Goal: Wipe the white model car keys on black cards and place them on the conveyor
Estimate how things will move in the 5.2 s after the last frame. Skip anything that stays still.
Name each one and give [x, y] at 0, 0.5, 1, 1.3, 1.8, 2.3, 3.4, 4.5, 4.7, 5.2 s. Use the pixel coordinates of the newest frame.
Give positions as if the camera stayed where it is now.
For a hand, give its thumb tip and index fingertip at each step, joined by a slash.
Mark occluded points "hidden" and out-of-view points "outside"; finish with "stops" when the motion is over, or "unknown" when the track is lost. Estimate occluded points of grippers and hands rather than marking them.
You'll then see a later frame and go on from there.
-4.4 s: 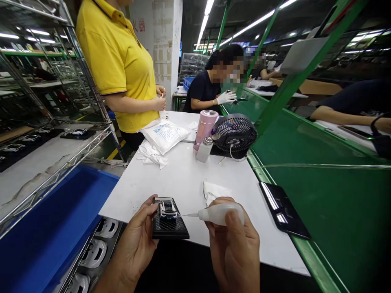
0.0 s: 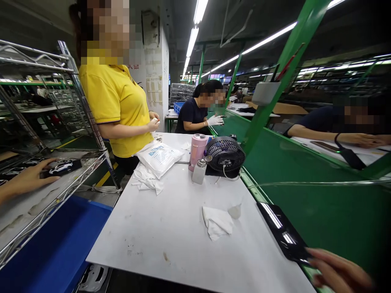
white model car on black base: hidden hidden [166, 228] [176, 230] [150, 230] [150, 230] [178, 261] [178, 264] [178, 265] [180, 270]
white wiping cloth: [217, 221] [217, 221] [233, 249] [223, 229] [205, 162] [202, 163] [181, 259] outside [204, 274] [207, 278]

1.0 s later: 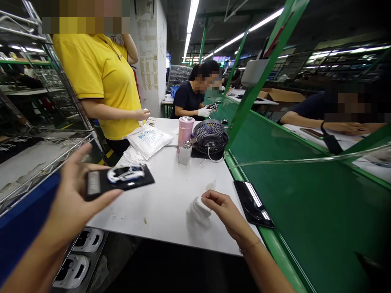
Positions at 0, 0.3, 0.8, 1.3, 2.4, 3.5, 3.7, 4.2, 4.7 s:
white model car on black base: [122, 177] [142, 190] [127, 196] [128, 196] [145, 214] [145, 216] [145, 217] [145, 219] [145, 232]
white wiping cloth: [199, 211] [193, 196] [191, 144] [189, 145] [147, 212] [155, 237] [165, 223] [167, 227] [166, 215]
left hand: [122, 187]/[92, 149] [142, 194]/[122, 163] [120, 180]/[119, 171] [120, 179]/[124, 175] [135, 190]/[156, 191] [137, 191]/[161, 195] [138, 193]/[156, 194] [140, 196]/[151, 195] [144, 203]/[158, 211]
right hand: [201, 198]/[203, 205] [198, 183]/[198, 189] [186, 141]/[188, 140] [186, 145]/[189, 142] [159, 218]/[141, 203] [165, 236]/[155, 222] [173, 229]/[165, 212] [174, 228]/[162, 214] [174, 217]/[161, 202]

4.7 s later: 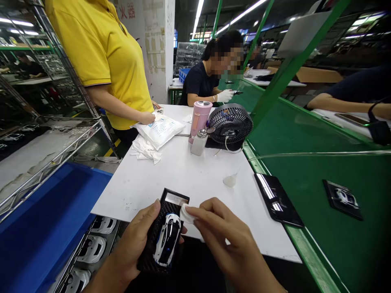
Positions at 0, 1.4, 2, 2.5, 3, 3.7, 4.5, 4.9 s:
white model car on black base: [166, 234] [154, 215] [162, 213] [166, 208] [166, 212] [164, 211] [157, 207] [152, 205]
white wiping cloth: [187, 214] [196, 209] [172, 223] [194, 220] [185, 226] [179, 224] [174, 211] [209, 191]
left hand: [162, 201]/[178, 209] [150, 186]/[172, 196] [155, 187]/[176, 191] [154, 188]/[167, 189] [159, 195]/[168, 195] [155, 190]/[164, 187] [143, 188]/[146, 182] [143, 187]/[155, 184]
right hand: [200, 220]/[185, 203] [210, 219]/[195, 203] [189, 232]/[174, 216] [201, 227]/[194, 212] [194, 233]/[186, 215] [193, 238]/[182, 220] [189, 222]/[179, 207] [211, 193]/[211, 185]

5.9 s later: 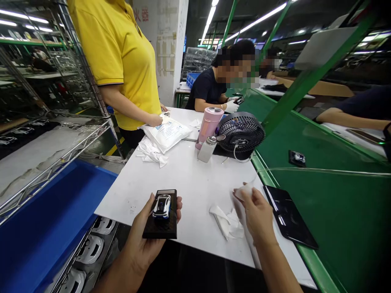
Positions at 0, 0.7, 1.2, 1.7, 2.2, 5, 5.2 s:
white model car on black base: [162, 212] [180, 224] [184, 226] [182, 226] [175, 223] hidden hidden
translucent needle-tip glue bottle: [243, 192] [259, 262] [252, 252] [253, 252] [272, 210] [257, 208] [257, 208]
left hand: [160, 195]/[173, 195] [169, 199]/[187, 203] [170, 199]/[188, 205] [170, 199]/[186, 204] [166, 200]/[176, 201] unknown
right hand: [241, 187]/[241, 183] [254, 255]/[241, 244] [245, 243]/[235, 236] [249, 243]/[236, 236] [263, 206]/[266, 199] [253, 235]/[246, 226] [228, 223]/[228, 219]

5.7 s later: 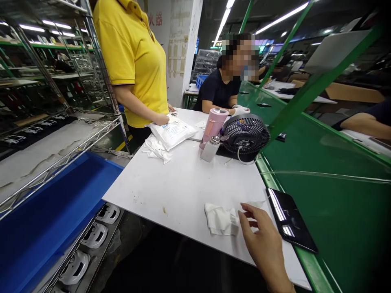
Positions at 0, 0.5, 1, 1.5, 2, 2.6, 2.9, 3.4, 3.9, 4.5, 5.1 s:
white model car on black base: hidden [120, 226] [156, 210] [163, 212] [165, 213] [169, 220] [169, 215] [172, 233] [167, 249] [151, 246] [159, 227]
white wiping cloth: [221, 220] [217, 220] [212, 208] [171, 218] [175, 238] [195, 240] [179, 236] [201, 214] [197, 215] [191, 233] [209, 230]
right hand: [235, 210]/[237, 204] [224, 215]/[223, 220] [230, 200]/[224, 210] [176, 228]/[163, 218] [178, 243]/[168, 240] [203, 238]/[196, 225] [189, 242]/[176, 225] [211, 225]/[199, 207] [207, 220]/[190, 207] [203, 235]/[178, 232] [218, 231]/[206, 221]

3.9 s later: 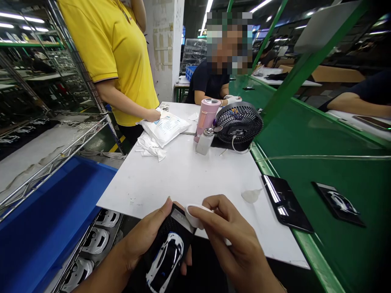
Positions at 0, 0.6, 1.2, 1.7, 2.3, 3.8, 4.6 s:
white model car on black base: [166, 257] [148, 257] [157, 232] [165, 214] [163, 217] [151, 212] [182, 240]
white wiping cloth: [195, 216] [191, 234] [210, 229] [184, 244] [178, 248] [203, 221] [215, 205]
left hand: [173, 200]/[193, 238] [166, 196]/[189, 229] [159, 187]/[183, 206] [154, 191]/[162, 192] [160, 194]/[171, 197] [136, 179]/[150, 171] [156, 194]/[171, 183]
right hand: [207, 220]/[188, 208] [204, 237]/[176, 237] [219, 228]/[206, 220] [194, 242]/[187, 228] [189, 249]/[183, 233] [210, 220]/[208, 209] [202, 254]/[192, 240]

